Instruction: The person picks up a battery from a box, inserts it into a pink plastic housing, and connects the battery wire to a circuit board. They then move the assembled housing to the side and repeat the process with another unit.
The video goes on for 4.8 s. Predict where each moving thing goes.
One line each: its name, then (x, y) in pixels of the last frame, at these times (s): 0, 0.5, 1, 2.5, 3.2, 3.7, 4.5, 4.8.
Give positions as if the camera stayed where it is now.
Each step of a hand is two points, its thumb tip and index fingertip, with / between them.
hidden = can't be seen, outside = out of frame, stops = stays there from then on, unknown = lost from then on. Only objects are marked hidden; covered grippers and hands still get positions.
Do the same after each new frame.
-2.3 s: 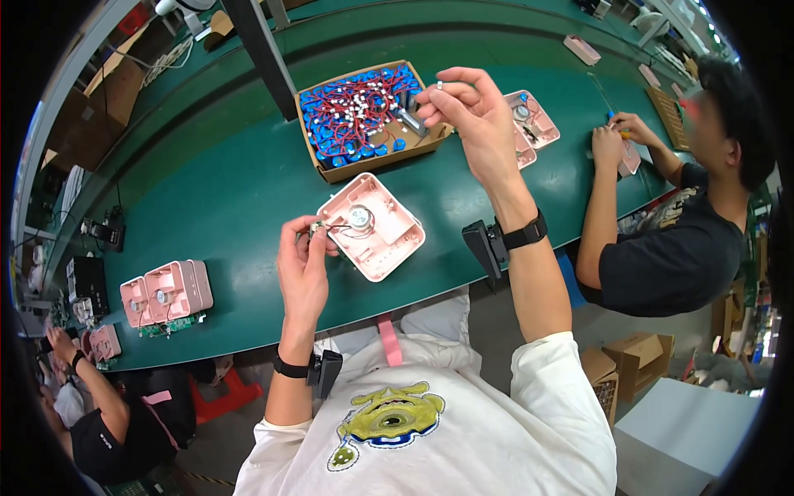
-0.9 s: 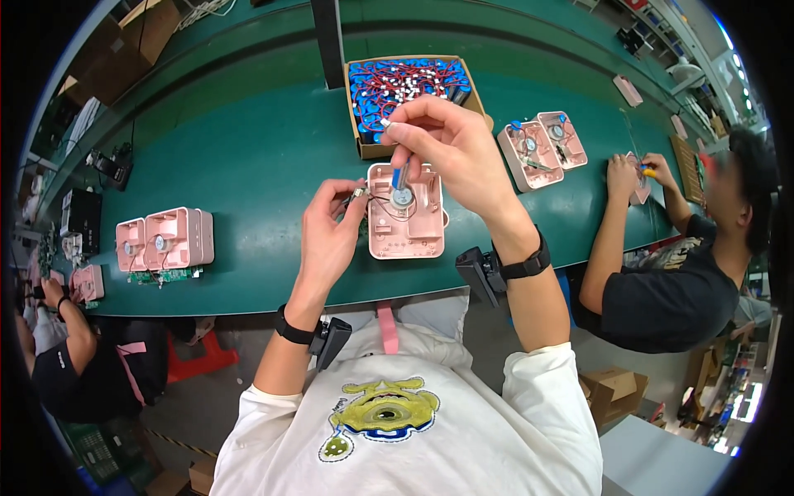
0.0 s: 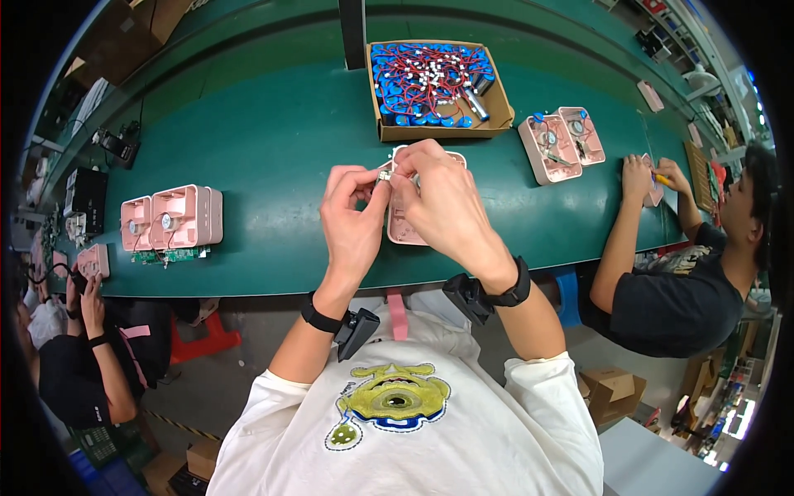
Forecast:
pink plastic housing with speaker: (407, 218) (407, 218) (424, 198) (527, 160) stops
green circuit board: (382, 177) (383, 182) (396, 223) (523, 185) stops
left hand: (385, 183)/(380, 175) (383, 188)/(380, 179) (390, 195)/(385, 187) (391, 193)/(387, 171) (388, 191)/(387, 182) (392, 189)/(390, 180) (402, 194)/(398, 187) (402, 196)/(397, 190)
right hand: (402, 178)/(404, 177) (401, 183)/(399, 180) (418, 242)/(457, 173) (419, 188)/(416, 176) (462, 160)/(452, 158) (445, 176)/(443, 178) (417, 191)/(422, 190) (417, 193)/(422, 192)

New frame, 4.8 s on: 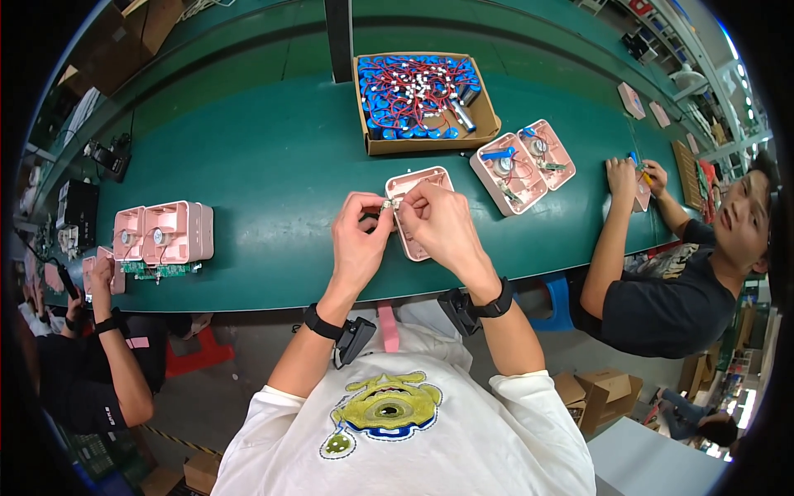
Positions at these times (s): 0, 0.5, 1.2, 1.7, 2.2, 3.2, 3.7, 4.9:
blue battery with wire: hidden hidden hidden (456, 112) (473, 101) (464, 121) hidden hidden
green circuit board: (372, 218) (376, 221) (378, 216) (382, 217) (383, 219) (382, 212) (381, 217) (386, 205)
right hand: (405, 205)/(410, 204) (403, 207)/(409, 206) (402, 206)/(408, 203) (457, 109)/(470, 108) (512, 72)/(510, 68) (459, 109)/(451, 104) (469, 101)/(455, 88) (404, 196)/(409, 193)

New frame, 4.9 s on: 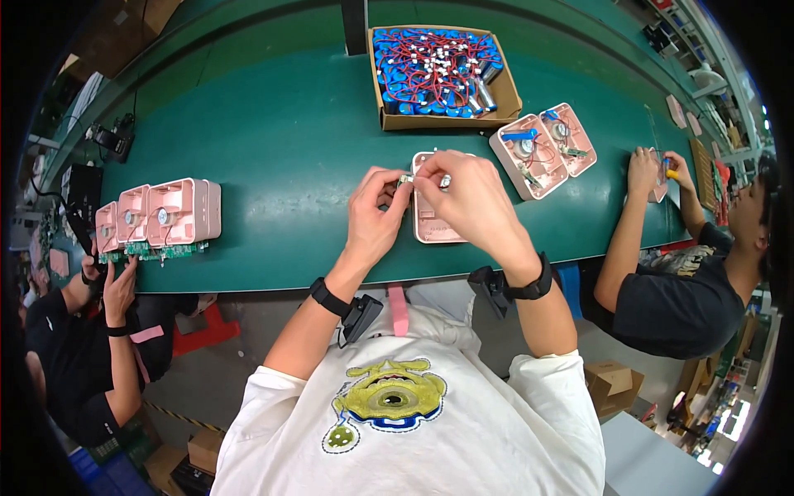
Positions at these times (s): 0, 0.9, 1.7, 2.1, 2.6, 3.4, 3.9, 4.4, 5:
pink plastic housing with speaker: (437, 205) (437, 205) (463, 185) (493, 170) (550, 156) stops
pink plastic housing with speaker: (179, 212) (179, 212) (179, 212) (179, 212) (179, 212) (214, 205) (349, 169) (396, 170) (478, 201)
pink plastic housing with speaker: hidden hidden hidden hidden (236, 207) (236, 207) (236, 207) (236, 207) (375, 178)
stack of pink housings: (133, 216) (133, 216) (133, 216) (133, 216) (133, 216) (162, 204) (277, 135) (307, 126) (307, 126)
pink plastic housing with speaker: (107, 228) (107, 228) (107, 228) (107, 228) (107, 228) (127, 211) (219, 119) (245, 97) (245, 97)
blue battery with wire: hidden (444, 161) (539, 129) stops
green circuit board: (399, 185) (400, 197) (551, 182) stops
green circuit board: hidden hidden hidden hidden (208, 237) (215, 246) (333, 215) (358, 211) (434, 210)
left hand: (407, 186)/(405, 179) (407, 191)/(407, 179) (416, 224)/(417, 213) (320, 224)/(322, 219) (95, 227)/(85, 237) (120, 216)/(126, 209) (204, 124)/(205, 117) (151, 121)/(141, 118) (396, 243)/(406, 232)
right hand: (420, 177)/(425, 174) (418, 188)/(424, 188) (441, 228)/(476, 182) (486, 197)/(507, 163) (540, 166)/(571, 140) (256, 234)/(229, 192) (377, 222)/(380, 168) (408, 230)/(431, 181) (456, 243)/(501, 215)

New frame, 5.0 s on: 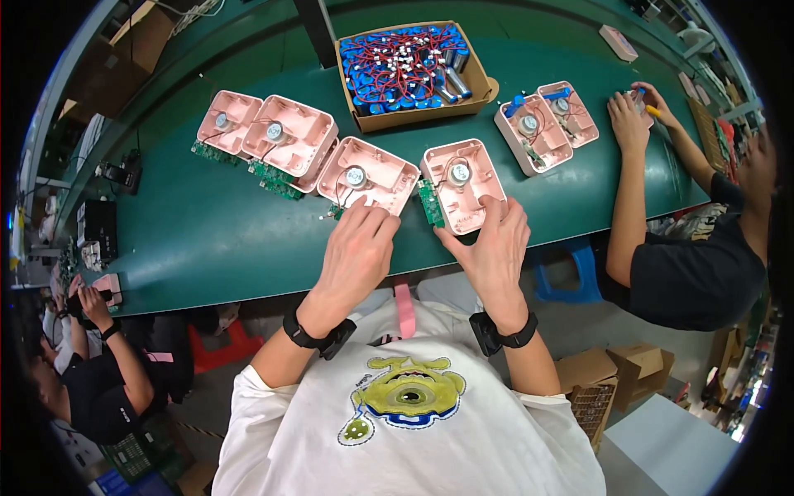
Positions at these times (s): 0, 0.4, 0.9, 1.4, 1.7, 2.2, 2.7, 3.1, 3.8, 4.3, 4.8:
pink plastic housing with speaker: (463, 186) (479, 189) (475, 201) stops
pink plastic housing with speaker: (368, 180) (360, 195) (351, 193) stops
green circuit board: (431, 203) (435, 200) (430, 191) (425, 178) (428, 181) (434, 183) (434, 182) (433, 182) (432, 185) (436, 188) (441, 184)
left hand: (386, 237)/(393, 225) (366, 255)/(373, 244) (432, 193)/(430, 175) (439, 182)/(432, 176) (440, 183)/(431, 179) (441, 186)/(433, 178) (441, 185)/(434, 179) (443, 184)/(435, 181) (442, 189)/(435, 181) (440, 192)/(442, 179) (442, 192)/(446, 178)
right hand: (449, 231)/(489, 197) (459, 236)/(500, 206) (460, 179)/(452, 166) (487, 169)/(481, 156) (491, 162)/(481, 154) (483, 172)/(476, 168) (489, 166)/(485, 158) (470, 181)/(471, 182) (460, 187)/(463, 190) stops

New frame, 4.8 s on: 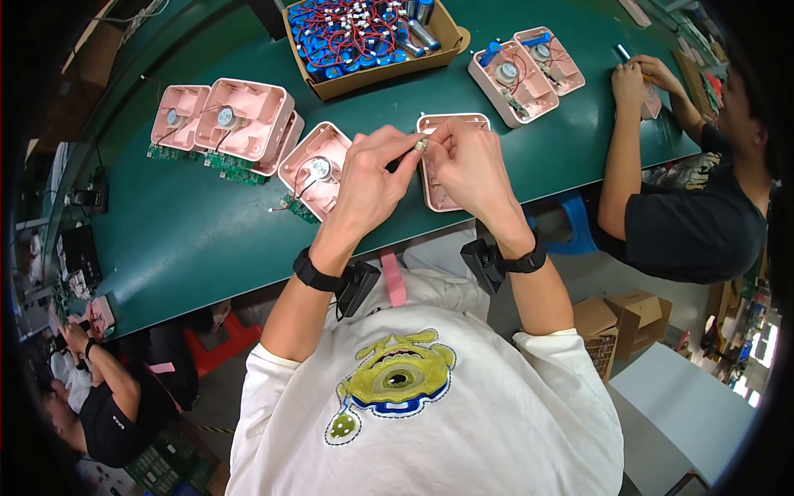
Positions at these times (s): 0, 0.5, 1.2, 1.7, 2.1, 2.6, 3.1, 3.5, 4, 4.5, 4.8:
blue battery with wire: hidden (420, 34) (424, 52) (432, 76) (439, 103) (461, 122) hidden hidden hidden (438, 174) (431, 172)
right hand: (432, 146)/(436, 148) (424, 44)/(428, 33) (413, 31)/(396, 25) (436, 18)/(427, 14) (452, 21)/(436, 20) (454, 79)/(437, 79) (439, 139)/(442, 139) (431, 144)/(435, 145) (427, 151)/(432, 150) (444, 153)/(445, 134) (426, 200)/(441, 147)

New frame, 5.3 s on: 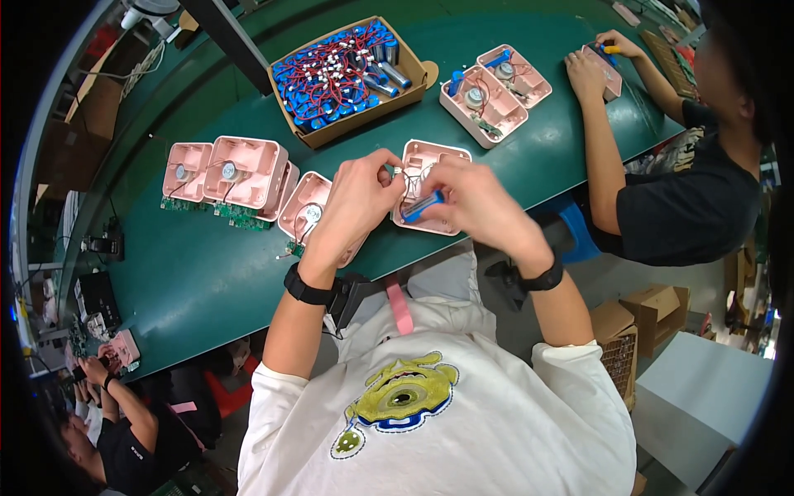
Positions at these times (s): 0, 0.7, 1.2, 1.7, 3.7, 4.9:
pink plastic housing with speaker: (432, 186) (432, 186) (436, 188) (444, 140) (465, 114) (465, 114)
blue battery with wire: (422, 206) (410, 167) (417, 183) (423, 151) (450, 114) (450, 114)
green circuit board: (392, 172) (431, 214) (433, 212) hidden (484, 127) (484, 127)
green circuit board: (295, 249) (295, 249) (295, 249) (295, 249) (341, 225) (340, 218)
left hand: (401, 177)/(393, 168) (434, 244)/(422, 203) (433, 240)/(433, 216) (369, 269)/(374, 257) (346, 211)/(340, 203) (352, 220)/(346, 207)
right hand: (433, 208)/(432, 182) (410, 151)/(410, 140) (413, 178)/(417, 154) (434, 174)/(433, 133) (375, 157)/(371, 176) (358, 207)/(366, 206)

